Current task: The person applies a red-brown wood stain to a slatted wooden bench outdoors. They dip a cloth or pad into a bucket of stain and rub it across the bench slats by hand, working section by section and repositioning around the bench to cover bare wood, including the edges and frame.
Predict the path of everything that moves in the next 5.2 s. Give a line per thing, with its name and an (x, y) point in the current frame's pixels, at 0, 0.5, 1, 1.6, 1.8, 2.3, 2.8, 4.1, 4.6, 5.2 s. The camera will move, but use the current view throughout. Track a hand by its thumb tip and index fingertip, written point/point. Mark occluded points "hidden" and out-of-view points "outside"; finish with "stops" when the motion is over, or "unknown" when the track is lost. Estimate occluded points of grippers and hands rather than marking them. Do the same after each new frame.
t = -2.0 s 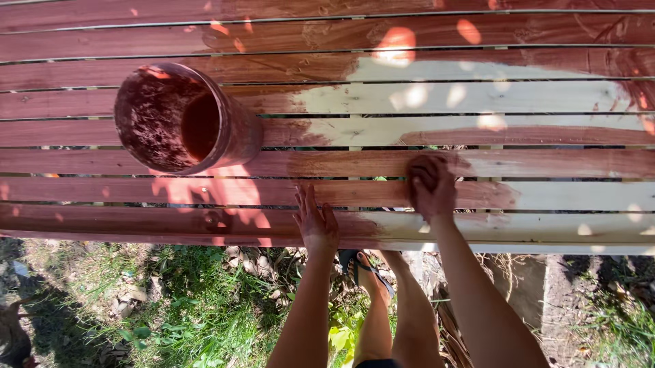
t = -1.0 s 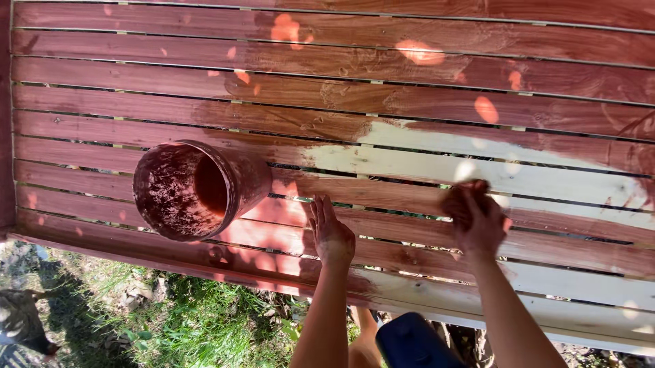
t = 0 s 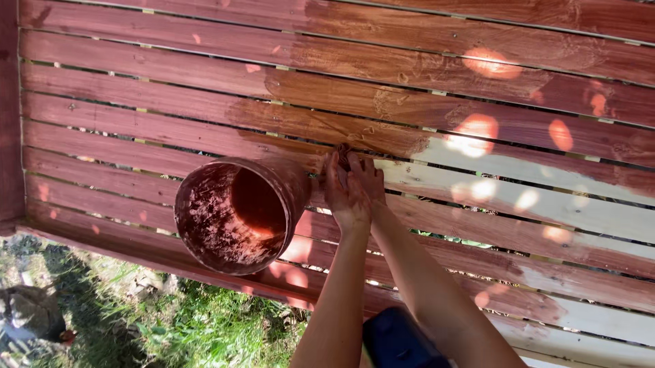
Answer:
stain-soaked red-brown cloth: (345, 162) (511, 187) (389, 178) (246, 171) (259, 164) hidden hidden (246, 152) (241, 147) (236, 154)
left hand: (343, 167)/(329, 151) (360, 177)/(349, 157) (266, 222)/(239, 209) (211, 192)/(192, 194) (210, 193)/(190, 192) (214, 191)/(207, 191) (211, 188)/(203, 187) (238, 176)/(198, 155) (251, 176)/(234, 161) (236, 172)/(221, 169)
right hand: (340, 183)/(334, 159) (496, 202)/(515, 175) (395, 176)/(394, 151) (256, 181)/(253, 166) (270, 186)/(266, 178) (272, 178)/(274, 174) (279, 171)/(287, 154) (266, 153)/(245, 136) (258, 143)/(239, 121) (228, 162)/(231, 123)

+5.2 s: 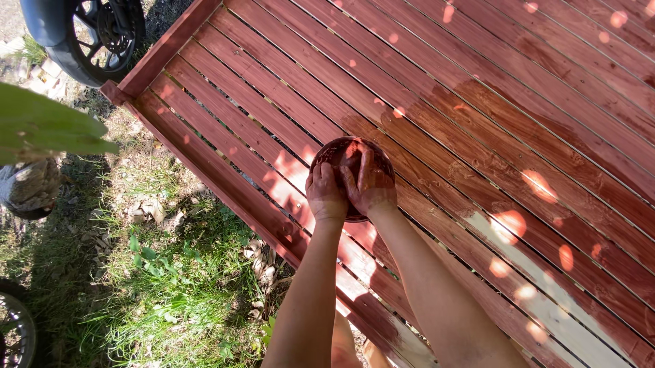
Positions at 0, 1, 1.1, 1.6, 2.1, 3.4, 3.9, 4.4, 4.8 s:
left hand: (340, 177)/(332, 169) (356, 196)/(339, 161) (357, 197)/(340, 162) (357, 200)/(342, 174) (358, 197)/(338, 168) (353, 192)/(341, 165) (344, 190)/(332, 167) (351, 191)/(339, 171) (355, 187)/(340, 170)
right hand: (346, 167)/(362, 145) (343, 171)/(348, 153) (341, 167)/(346, 155) (355, 172)/(360, 156) (366, 166)/(362, 152) (363, 158)/(364, 154) (348, 171)/(362, 152) (344, 172)/(364, 157) (359, 169)/(376, 156)

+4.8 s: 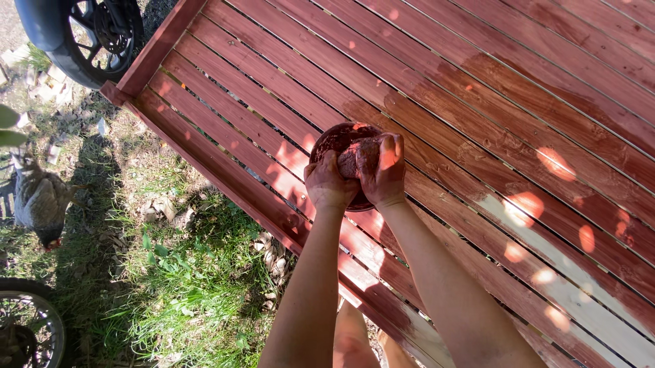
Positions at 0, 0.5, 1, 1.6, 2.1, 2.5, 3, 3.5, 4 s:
left hand: (356, 173)/(341, 155) (352, 182)/(344, 169) (354, 177)/(343, 175) (361, 184)/(340, 152) (368, 198)/(346, 140) (356, 188)/(341, 153) (364, 184)/(345, 145) (358, 181)/(338, 150) (353, 187)/(339, 159)
right hand: (359, 152)/(376, 138) (337, 169)/(359, 144) (347, 152)/(359, 145) (362, 146)/(366, 141) (366, 142)/(372, 139) (338, 159)/(359, 139) (351, 157)/(365, 146) (355, 152)/(360, 141) (344, 161)/(357, 143)

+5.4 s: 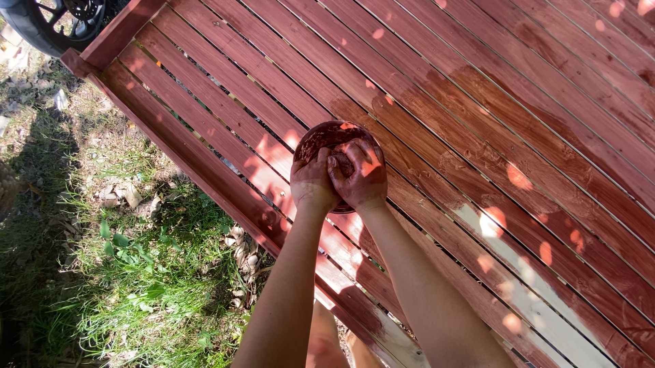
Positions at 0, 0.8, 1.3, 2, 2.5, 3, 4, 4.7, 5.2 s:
stain-soaked red-brown cloth: (343, 164) (344, 170) (466, 232) (442, 218) (556, 359) (429, 283) (506, 322) outside outside
left hand: (335, 188)/(325, 153) (335, 171)/(329, 145) (436, 229)/(467, 214) (409, 222)/(422, 201) (425, 266)/(435, 247) (429, 275)/(439, 254) (463, 295)/(478, 274) (483, 326)/(501, 310) (478, 361)/(498, 346)
right hand: (331, 158)/(344, 145) (349, 162)/(351, 149) (452, 239)/(472, 231) (415, 228)/(429, 213) (535, 340)/(560, 348) (411, 298)/(426, 272) (487, 318)/(507, 302) outside outside

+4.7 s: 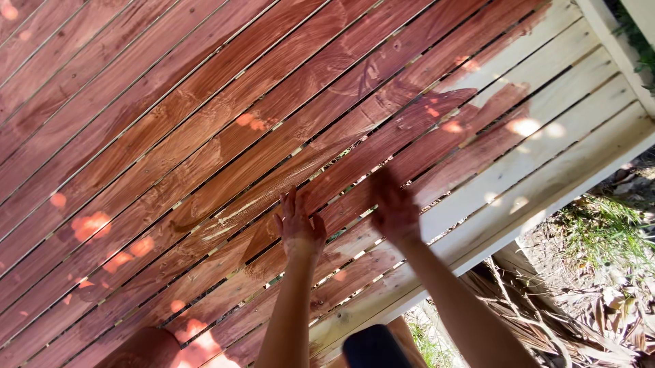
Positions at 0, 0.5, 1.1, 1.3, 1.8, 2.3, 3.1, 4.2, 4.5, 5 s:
stain-soaked red-brown cloth: (386, 191) (482, 179) (385, 234) (385, 227) (525, 131) (557, 114) (568, 87) (543, 123) (559, 128) (593, 101)
left hand: (315, 217)/(305, 191) (346, 233)/(338, 206) (359, 253)/(344, 227) (380, 253)/(365, 228) (465, 214)/(446, 190) (473, 171)/(453, 147) (447, 181)/(436, 160) (459, 183)/(440, 150) (458, 175)/(452, 134) (455, 181)/(452, 140)
right hand: (375, 212)/(375, 180) (457, 196)/(473, 171) (388, 269)/(372, 242) (394, 263)/(379, 235) (513, 152)/(507, 133) (535, 129)/(552, 90) (554, 109)/(562, 81) (545, 146)/(534, 126) (535, 151)/(558, 110) (570, 119)/(581, 102)

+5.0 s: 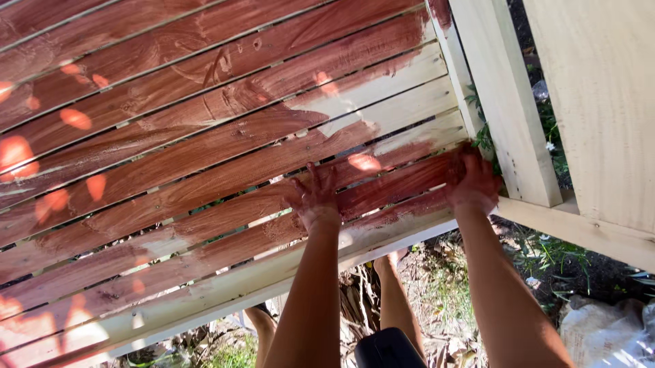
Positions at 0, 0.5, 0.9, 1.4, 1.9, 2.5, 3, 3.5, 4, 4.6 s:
stain-soaked red-brown cloth: (469, 167) (419, 178) (462, 172) (359, 171) (379, 162) (429, 146) (456, 138) (449, 129) (359, 165) (348, 215)
left hand: (323, 208)/(332, 166) (321, 208)/(329, 168) (324, 213)/(328, 171) (319, 207)/(326, 168) (322, 207)/(327, 168) (321, 211)/(326, 163) (324, 208)/(325, 163) (322, 200)/(327, 162) (271, 201)/(265, 164) (304, 197)/(301, 168)
right hand: (446, 178)/(461, 164) (404, 191)/(414, 164) (446, 179)/(465, 166) (358, 191)/(354, 158) (369, 176)/(375, 149) (409, 158)/(423, 133) (442, 142)/(459, 130) (415, 151)/(445, 115) (351, 182)/(349, 152) (340, 234)/(335, 207)

